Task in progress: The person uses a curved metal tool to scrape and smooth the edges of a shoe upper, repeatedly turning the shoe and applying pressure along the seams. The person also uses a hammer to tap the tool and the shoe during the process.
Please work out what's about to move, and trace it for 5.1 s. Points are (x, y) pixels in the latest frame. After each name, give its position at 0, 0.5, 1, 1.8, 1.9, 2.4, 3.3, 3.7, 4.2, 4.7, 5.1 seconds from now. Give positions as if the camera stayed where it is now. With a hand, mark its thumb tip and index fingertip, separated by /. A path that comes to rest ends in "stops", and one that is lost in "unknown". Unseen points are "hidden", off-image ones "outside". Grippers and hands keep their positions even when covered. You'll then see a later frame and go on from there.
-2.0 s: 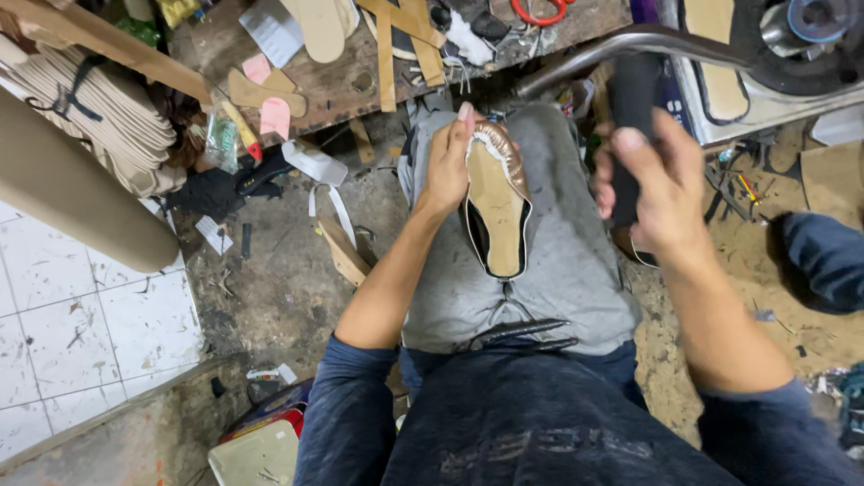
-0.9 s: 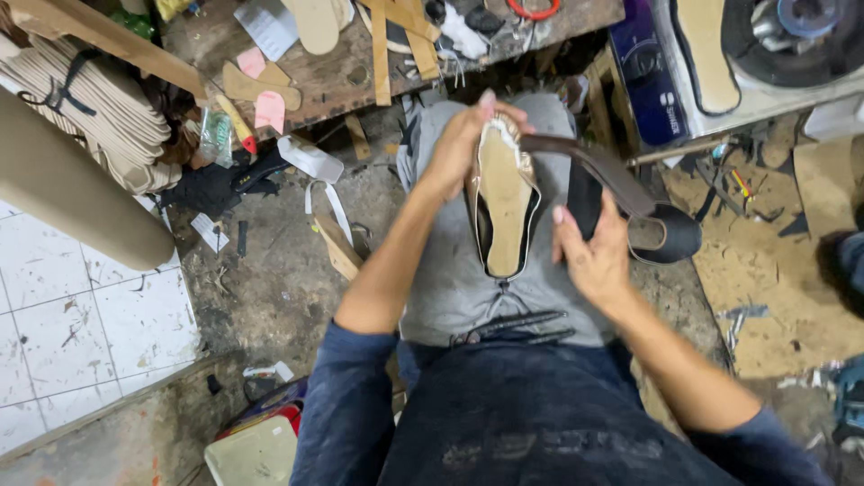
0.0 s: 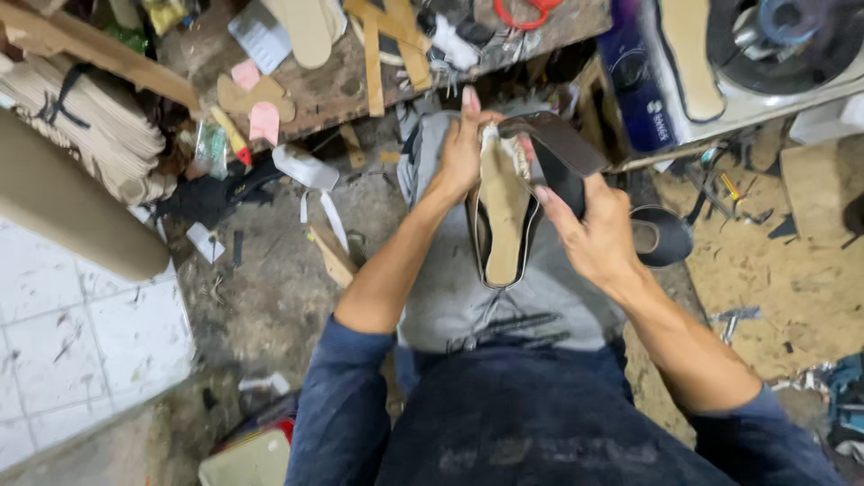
bronze shoe on wooden last: (502, 205) (510, 208) (506, 206) (506, 211) (507, 212) (499, 208) (537, 216) (516, 228) (485, 252) (488, 284) (493, 292)
black-handled hammer with curved head: (562, 165) (624, 190) (570, 198) (544, 173) (554, 170) (593, 311) stops
left hand: (463, 92)/(513, 123) (466, 98)/(519, 128) (467, 94)/(523, 128) (465, 97)/(515, 123) (468, 115)/(505, 125) (446, 149)/(480, 123) (489, 150)/(518, 83) (438, 143)/(497, 118) (408, 166)/(441, 193) (394, 185)/(449, 212) (401, 191)/(445, 227)
right hand: (548, 193)/(560, 175) (562, 186)/(569, 176) (555, 223)/(559, 222) (532, 193)/(542, 178) (540, 204)/(547, 184) (599, 265)/(598, 239) (558, 281)/(566, 231) (539, 290)/(546, 235) (518, 304)/(519, 256) (552, 295)/(491, 276) (550, 294)/(486, 301)

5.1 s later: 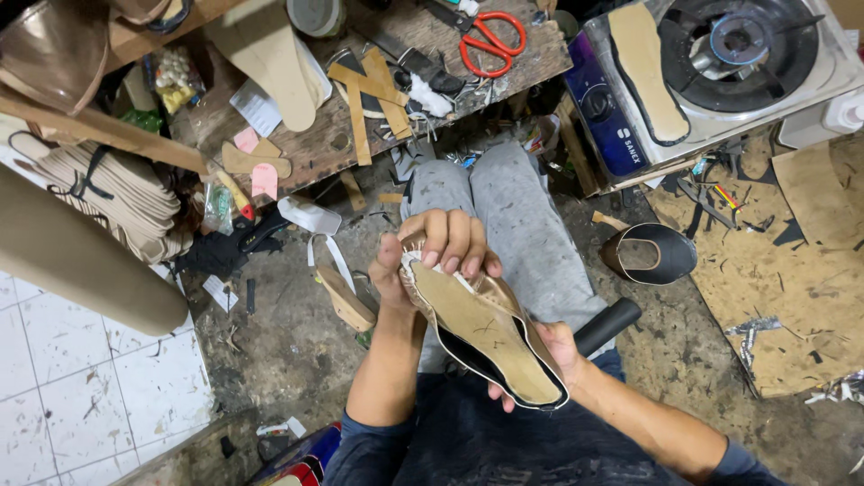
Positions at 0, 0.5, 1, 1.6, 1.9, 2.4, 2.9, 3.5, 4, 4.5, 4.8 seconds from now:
bronze shoe on wooden last: (483, 324) (496, 318) (507, 301) (525, 206) (517, 209) (522, 211) (534, 214) (509, 223) (552, 206) (491, 257) (489, 257)
left hand: (379, 237)/(424, 266) (426, 229)/(451, 250) (440, 194)/(486, 206) (515, 245)/(497, 209) (508, 248)/(489, 211) (519, 260)/(489, 227) (527, 259)/(488, 232) (495, 235)/(490, 224) (516, 283)/(484, 257) (480, 253)/(463, 219) (483, 255)/(461, 210)
right hand: (546, 321)/(484, 333) (541, 319)/(482, 332) (557, 314)/(492, 314) (537, 289)/(561, 234) (528, 296)/(555, 235) (536, 287)/(547, 245) (539, 286)/(552, 250) (522, 328)/(575, 270) (530, 247)/(579, 161) (503, 229)/(501, 199) (513, 231)/(504, 206)

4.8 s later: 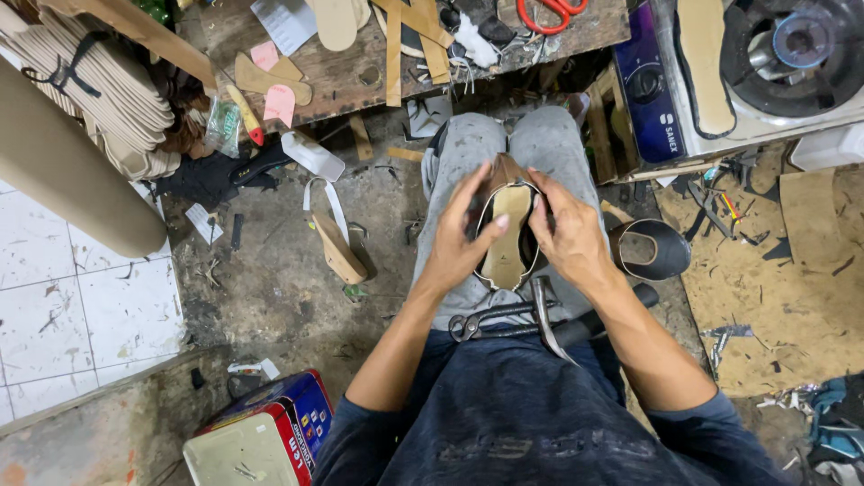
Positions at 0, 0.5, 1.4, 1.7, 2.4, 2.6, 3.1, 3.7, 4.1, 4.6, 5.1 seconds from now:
bronze shoe on wooden last: (508, 224) (470, 178) (501, 122) (497, 121) (538, 129) (533, 112) (520, 96) (499, 213) (503, 220) stops
black-handled hammer with curved head: (583, 325) (597, 315) (618, 315) stops
black metal pincers: (501, 321) (501, 321) (493, 329) (529, 250) (639, 230) (613, 190) (554, 152) (518, 315) stops
left hand: (502, 221)/(486, 170) (472, 176)/(442, 111) (519, 127)/(497, 60) (512, 129)/(491, 52) (541, 157)/(561, 97) (536, 147)/(556, 84) (523, 108)/(527, 44) (498, 181)/(497, 142) (518, 217)/(504, 150) (497, 188)/(503, 151) (487, 184)/(498, 148)
right hand: (537, 201)/(532, 174) (546, 302)/(554, 295) (478, 335)/(477, 312) (518, 242)/(502, 232) (592, 220)/(585, 220) (572, 199)/(586, 203) (525, 176)/(530, 171) (510, 243)/(518, 204) (526, 210)/(523, 222) (530, 223)/(534, 237) (521, 201)/(525, 220)

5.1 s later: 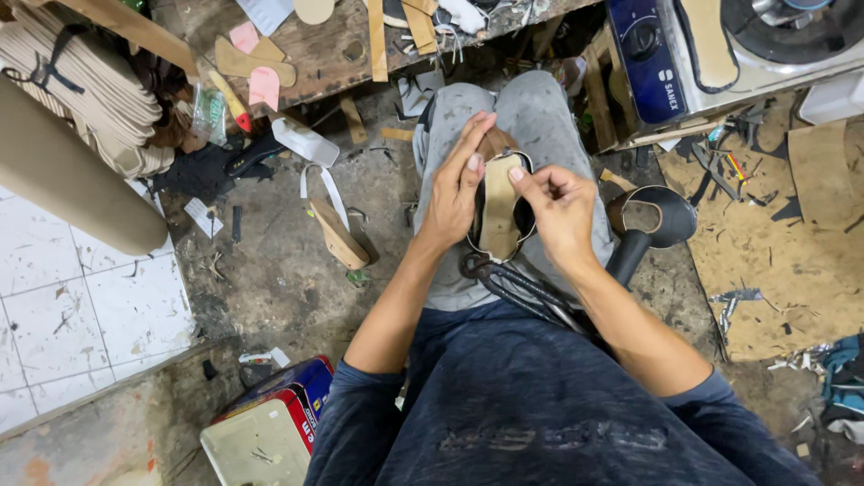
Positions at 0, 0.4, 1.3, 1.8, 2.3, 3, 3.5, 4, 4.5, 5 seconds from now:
bronze shoe on wooden last: (501, 197) (502, 199) (488, 159) (496, 187) (498, 204) (470, 82) (464, 73) (493, 56) (497, 55) (490, 89)
black metal pincers: (516, 286) (516, 286) (516, 286) (516, 286) (516, 286) (516, 286) (520, 264) (537, 133) (541, 108) (557, 162)
left hand: (480, 156)/(489, 118) (513, 193)/(494, 126) (498, 182)/(491, 120) (499, 207)/(457, 134) (501, 224)/(463, 157) (488, 94)/(466, 14) (477, 57)/outside (489, 81)/(502, 1) (494, 81)/(507, 8) (455, 79)/(396, 53)
right hand: (517, 173)/(522, 192) (515, 168)/(530, 187) (508, 178)/(516, 143) (515, 212)/(524, 185) (522, 230)/(527, 214) (495, 179)/(509, 146) (493, 244)/(492, 241) (528, 161)/(514, 134) (524, 136)/(536, 112) (539, 171)/(547, 168)

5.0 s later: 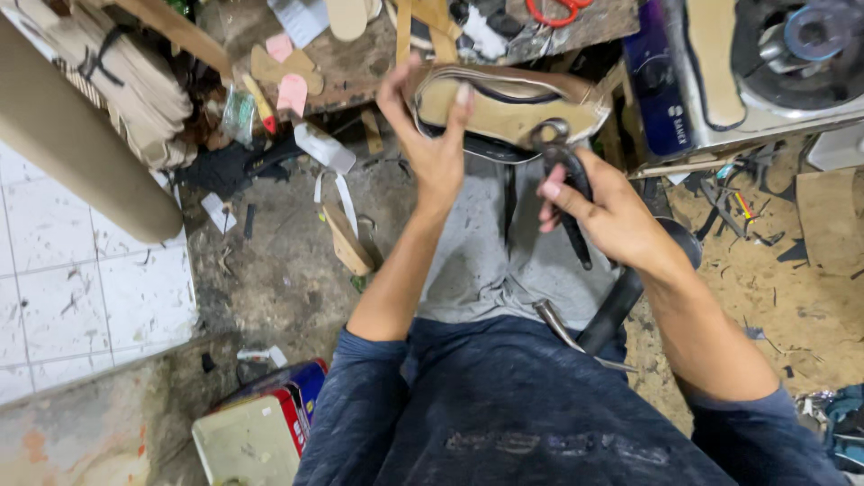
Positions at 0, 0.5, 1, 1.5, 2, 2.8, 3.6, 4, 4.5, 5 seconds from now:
bronze shoe on wooden last: (506, 111) (517, 137) (516, 135) (519, 137) (525, 135) (527, 137) (530, 122) (528, 116) stops
black metal pincers: (564, 182) (549, 205) (582, 180) (603, 97) (514, 208) (505, 203) (538, 165) (535, 157) (542, 153) (555, 143)
left hand: (473, 99)/(420, 71) (469, 173)/(470, 134) (467, 176)/(472, 136) (475, 178)/(477, 138) (480, 179)/(486, 138) (480, 177)/(486, 136) (495, 152)/(499, 107) (502, 141)/(509, 90) (508, 141)/(514, 83) (516, 130)/(521, 79)
right hand: (548, 192)/(555, 190) (541, 199)/(529, 193) (556, 181)/(571, 177) (572, 117)/(593, 125) (515, 221)/(511, 206) (506, 206)/(522, 196) (552, 196)/(553, 172) (551, 183)/(551, 169) (563, 185)/(565, 163) (577, 167)/(576, 153)

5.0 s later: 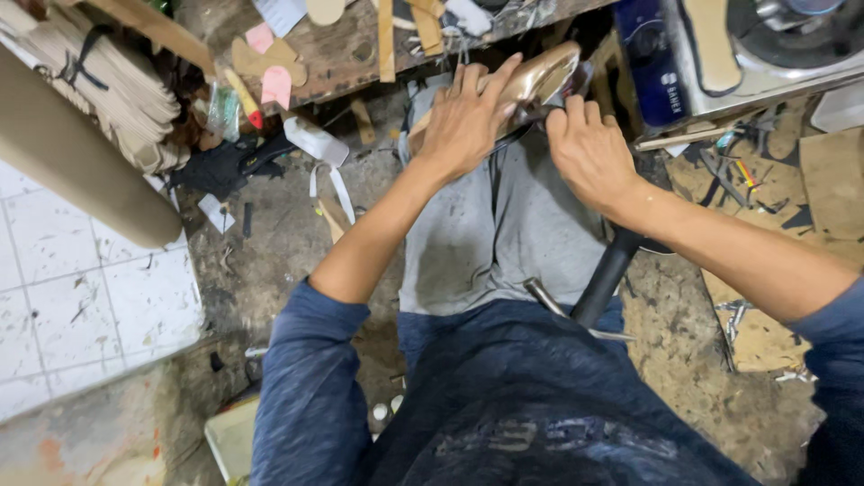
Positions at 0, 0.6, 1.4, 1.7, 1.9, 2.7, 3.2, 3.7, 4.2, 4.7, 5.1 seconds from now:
bronze shoe on wooden last: (516, 94) (513, 104) (508, 115) (504, 119) (508, 119) (515, 116) (513, 116) (514, 122) (517, 118) stops
black metal pincers: (543, 119) (563, 113) (551, 153) (544, 282) (544, 282) (544, 282) (544, 282) (539, 285) (574, 141) (555, 115) (573, 115)
left hand: (507, 109)/(509, 56) (515, 108)/(517, 59) (518, 116)/(518, 54) (515, 136)/(518, 64) (516, 136)/(524, 64) (528, 134)/(535, 62) (525, 136)/(527, 65) (520, 138)/(521, 68) (516, 137)/(522, 70) (515, 113)/(524, 76) (520, 114)/(523, 81)
right hand: (571, 144)/(570, 129) (570, 148)/(568, 136) (544, 195)/(548, 192) (535, 240)/(533, 211) (546, 112)/(575, 48) (535, 114)/(580, 48) (533, 179)/(564, 130) (502, 273)/(517, 268) (583, 187)/(575, 159) (559, 152)/(567, 133) (550, 157)/(566, 144)

